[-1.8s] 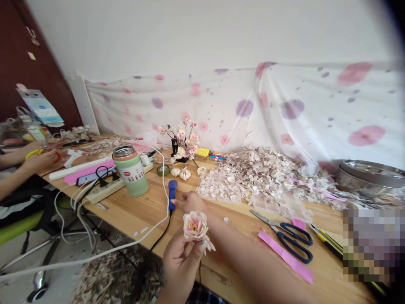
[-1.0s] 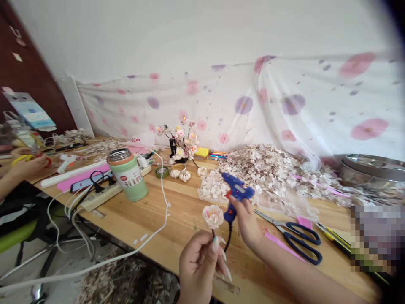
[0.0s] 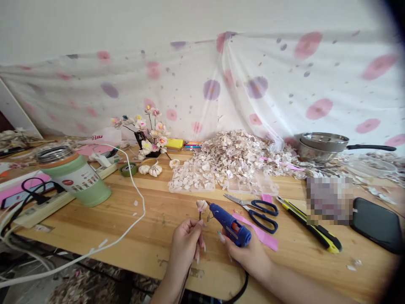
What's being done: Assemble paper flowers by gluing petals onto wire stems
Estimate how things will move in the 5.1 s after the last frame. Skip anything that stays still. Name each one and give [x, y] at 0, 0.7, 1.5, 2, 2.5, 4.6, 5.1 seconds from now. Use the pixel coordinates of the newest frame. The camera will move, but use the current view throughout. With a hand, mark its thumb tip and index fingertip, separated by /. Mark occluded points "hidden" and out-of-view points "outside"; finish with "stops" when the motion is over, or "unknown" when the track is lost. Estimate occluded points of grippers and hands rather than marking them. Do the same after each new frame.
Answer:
pale pink flower on wire stem: [201, 207] [199, 208] [201, 208] [201, 208] [201, 208] [202, 209] [173, 201]
blue hot glue gun: [231, 226] [225, 230] [225, 231] [226, 228] [226, 229] [229, 226] [217, 213]
left hand: [206, 217]/[203, 229] [206, 217]/[201, 230] [205, 217]/[202, 231] [205, 218]/[202, 231] [205, 219]/[201, 230] [206, 220]/[201, 233] [174, 215]/[172, 228]
right hand: [217, 234]/[226, 237] [213, 242]/[224, 245] [213, 241]/[220, 244] [214, 240]/[225, 245] [214, 238]/[224, 245] [213, 235]/[226, 242] [207, 219]/[209, 223]

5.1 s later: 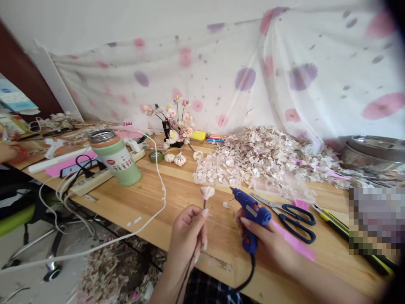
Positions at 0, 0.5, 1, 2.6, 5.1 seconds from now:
pale pink flower on wire stem: [207, 194] [163, 189] [182, 188] [229, 201] [237, 190]
blue hot glue gun: [251, 213] [172, 180] stops
left hand: [210, 208]/[205, 220] [167, 209]/[164, 219] [184, 204]/[181, 215] [235, 213]/[228, 223] [247, 205]/[235, 212]
right hand: [242, 218]/[240, 221] [163, 176]/[169, 185] [215, 190]/[212, 193] [243, 195]/[244, 201] unknown

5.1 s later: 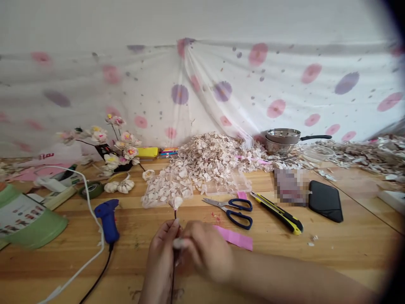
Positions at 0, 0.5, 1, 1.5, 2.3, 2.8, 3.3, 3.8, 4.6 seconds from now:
pale pink flower on wire stem: [176, 203] [187, 196] [194, 199] [201, 199] [199, 198] [202, 199] [208, 201] stops
small whitish petal: hidden [202, 207] [204, 213] [212, 207] [205, 215] [214, 194] [213, 197] stops
left hand: [183, 217]/[179, 226] [199, 212]/[197, 220] [203, 212]/[204, 214] [205, 213]/[205, 220] [205, 214]/[206, 220] [209, 213]/[207, 225] [215, 214]/[214, 226] stops

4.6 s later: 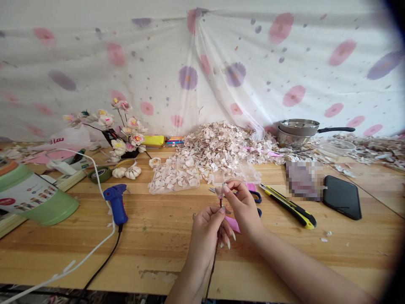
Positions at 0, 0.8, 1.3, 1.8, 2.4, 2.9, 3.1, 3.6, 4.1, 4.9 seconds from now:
left hand: [228, 206]/[225, 216] [227, 206]/[225, 218] [228, 206]/[225, 218] [224, 205]/[222, 217] [223, 207]/[221, 219] [223, 208]/[220, 221] [222, 209]/[220, 221] [222, 209]/[221, 222] [222, 209]/[222, 222] [218, 210]/[220, 218]
right hand: [224, 186]/[227, 189] [225, 185]/[228, 189] [224, 186]/[228, 188] [236, 181]/[233, 183] [219, 198]/[208, 200] [220, 201]/[210, 202] [221, 199]/[211, 206] [221, 201]/[213, 210] [221, 201]/[212, 208] [220, 199]/[219, 217]

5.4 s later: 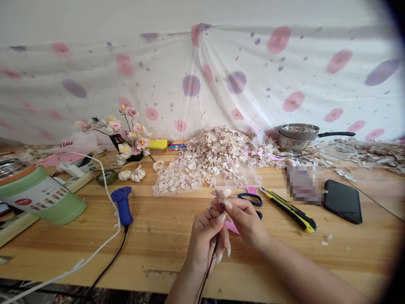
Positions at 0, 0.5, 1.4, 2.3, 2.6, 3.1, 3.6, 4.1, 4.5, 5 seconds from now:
pale pink flower on wire stem: [223, 194] [223, 196] [222, 196] [232, 213] [229, 203] [237, 213] [231, 209] [238, 220] [235, 211] [226, 204]
left hand: [222, 214]/[222, 224] [224, 216]/[223, 226] [221, 217]/[222, 226] [228, 240]/[232, 243] [225, 228]/[230, 230] [227, 240]/[234, 239] [220, 237]/[230, 231] [226, 248]/[233, 258] [228, 237]/[233, 239] [227, 230]/[225, 236]
right hand: [224, 203]/[214, 209] [223, 209]/[214, 208] [224, 207]/[214, 210] [233, 235]/[223, 233] [228, 223]/[221, 220] [228, 234]/[224, 232] [228, 231]/[226, 233] [232, 239]/[232, 242] [227, 225]/[226, 232] [225, 216]/[230, 222]

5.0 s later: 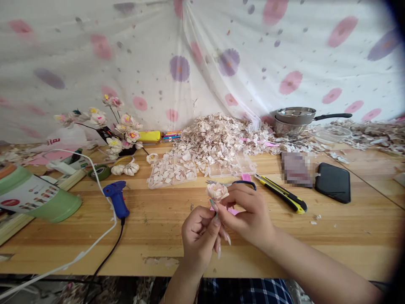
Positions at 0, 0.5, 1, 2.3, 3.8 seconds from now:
pale pink flower on wire stem: [217, 193] [216, 192] [183, 206] [232, 217] [225, 189]
left hand: [218, 218]/[216, 224] [215, 217]/[214, 222] [186, 223]/[197, 221] [225, 219]/[224, 224] [224, 211]/[222, 222]
right hand: [216, 205]/[221, 209] [230, 234]/[218, 233] [232, 201]/[224, 202] [233, 234]/[225, 220] [220, 206]/[221, 208]

